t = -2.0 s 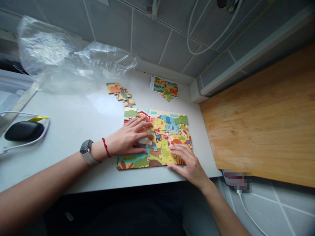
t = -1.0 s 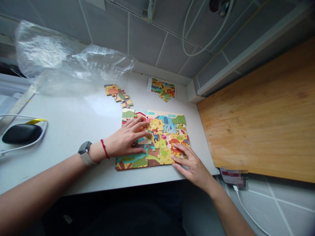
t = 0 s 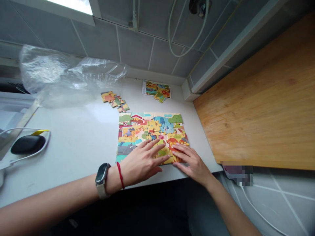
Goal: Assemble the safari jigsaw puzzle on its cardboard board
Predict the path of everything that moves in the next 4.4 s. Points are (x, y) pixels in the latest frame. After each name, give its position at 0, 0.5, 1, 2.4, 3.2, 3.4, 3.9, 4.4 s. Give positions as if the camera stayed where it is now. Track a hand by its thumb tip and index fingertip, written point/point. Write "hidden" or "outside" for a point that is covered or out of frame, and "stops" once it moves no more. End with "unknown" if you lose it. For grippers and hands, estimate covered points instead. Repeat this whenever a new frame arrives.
left hand: (160, 167)/(168, 156) (163, 164)/(169, 159) (158, 167)/(168, 159) (122, 170)/(128, 163) (119, 125)/(121, 121) (116, 112)/(116, 106) (113, 105)/(109, 95) (112, 103)/(107, 95)
right hand: (175, 162)/(171, 152) (176, 163)/(172, 156) (176, 163)/(173, 155) (193, 137)/(190, 137) (181, 121)/(182, 122) (181, 121)/(182, 124) (178, 122)/(179, 124) (176, 122)/(176, 124)

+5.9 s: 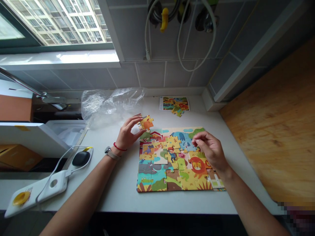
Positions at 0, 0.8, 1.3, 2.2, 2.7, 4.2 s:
orange lioness puzzle piece: (147, 123) (166, 147) (174, 145) (180, 143) (194, 162) (181, 159)
cream puzzle piece with tree and cloud: (161, 157) (161, 157) (161, 157) (161, 157) (161, 157) (160, 145)
left hand: (145, 129)/(143, 120) (161, 152)/(165, 139) (159, 162)/(163, 143) (160, 165)/(164, 144) (160, 161)/(166, 148) (158, 153)/(162, 147)
right hand: (195, 139)/(195, 140) (172, 147)/(168, 136) (178, 143)/(181, 140) (182, 139)/(184, 134) (193, 153)/(195, 153) (181, 152)/(182, 152)

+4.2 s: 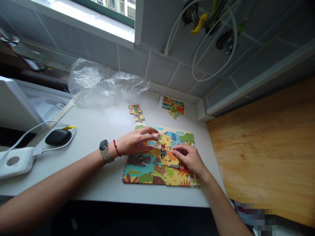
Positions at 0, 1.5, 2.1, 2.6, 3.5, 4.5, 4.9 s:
orange lioness puzzle piece: (173, 157) (179, 155) (186, 156) (193, 157) (194, 174) stops
cream puzzle piece with tree and cloud: (157, 141) (155, 142) (155, 142) (156, 142) (156, 143) (156, 144) (163, 143)
left hand: (153, 148)/(158, 142) (153, 148)/(157, 144) (153, 147)/(156, 144) (153, 147)/(157, 144) (153, 147)/(157, 144) (154, 148)/(161, 140) (156, 151)/(164, 131)
right hand: (172, 151)/(172, 151) (182, 156)/(181, 148) (184, 161)/(182, 149) (198, 166)/(194, 157) (197, 187)/(191, 177) (203, 172)/(198, 170) (171, 152)/(169, 140)

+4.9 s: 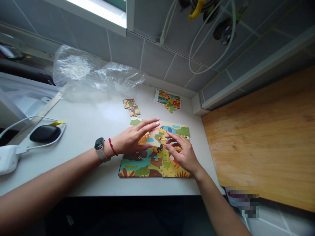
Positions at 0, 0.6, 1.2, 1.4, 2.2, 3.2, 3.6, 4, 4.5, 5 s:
cream puzzle piece with tree and cloud: (158, 136) (166, 133) (147, 123) (147, 123) (154, 124) (158, 128) (151, 131) (132, 135) (133, 131) (129, 127)
left hand: (152, 144)/(160, 124) (135, 121)/(147, 117) (131, 122)/(142, 117) (132, 121)/(142, 117) (139, 125)/(142, 118) (142, 126)/(146, 121) (146, 135)/(151, 124) (126, 139)/(131, 127) (125, 136)/(130, 123) (124, 133)/(125, 120)
right hand: (167, 145)/(165, 134) (170, 135)/(171, 125) (150, 121)/(149, 117) (150, 121)/(148, 117) (158, 120)/(158, 109) (163, 127)/(163, 124) (159, 130)/(157, 125) (163, 127)/(160, 126) (165, 127)/(162, 126) (199, 118)/(197, 117)

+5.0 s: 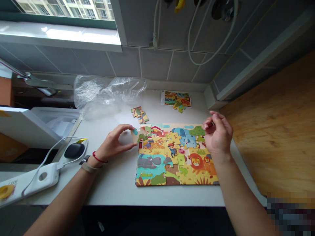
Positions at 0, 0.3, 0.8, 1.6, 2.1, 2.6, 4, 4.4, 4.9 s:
cream puzzle piece with tree and cloud: (139, 136) (144, 140) (162, 162) (165, 170) (170, 176) (173, 176) (209, 134) (185, 130) (155, 129)
left hand: (135, 142)/(133, 130) (140, 146)/(139, 133) (156, 168)/(158, 153) (163, 182)/(159, 168) (168, 188)/(162, 176) (160, 184)/(163, 181) (171, 157)/(175, 143) (164, 155)/(170, 146) (148, 134)/(151, 127)
right hand: (212, 115)/(210, 114) (218, 115)/(216, 115) (198, 130)/(194, 130) (190, 137)/(185, 136) (172, 171)/(163, 166) (173, 169)/(165, 165) (215, 136)/(215, 137) (192, 139)/(187, 134) (160, 138)/(153, 132)

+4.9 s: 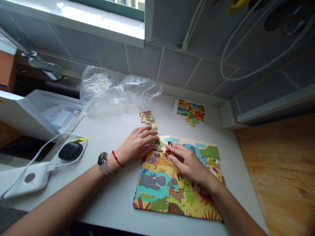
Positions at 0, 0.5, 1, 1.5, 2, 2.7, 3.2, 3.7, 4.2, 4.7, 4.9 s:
left hand: (155, 146)/(159, 139) (156, 147)/(159, 140) (155, 146)/(161, 141) (155, 145)/(161, 141) (155, 146)/(161, 142) (156, 149)/(163, 146) (155, 148)/(162, 145) (156, 147)/(162, 138) (156, 148)/(162, 144) (153, 139)/(159, 131) (149, 134)/(157, 126)
right hand: (169, 155)/(161, 145) (168, 147)/(163, 142) (171, 146)/(165, 141) (171, 145)/(165, 139) (170, 146)/(165, 137) (172, 146)/(166, 139) (172, 147)/(163, 142) (171, 147)/(163, 141) (170, 148)/(161, 140) (191, 150)/(185, 145) (185, 170)/(184, 157)

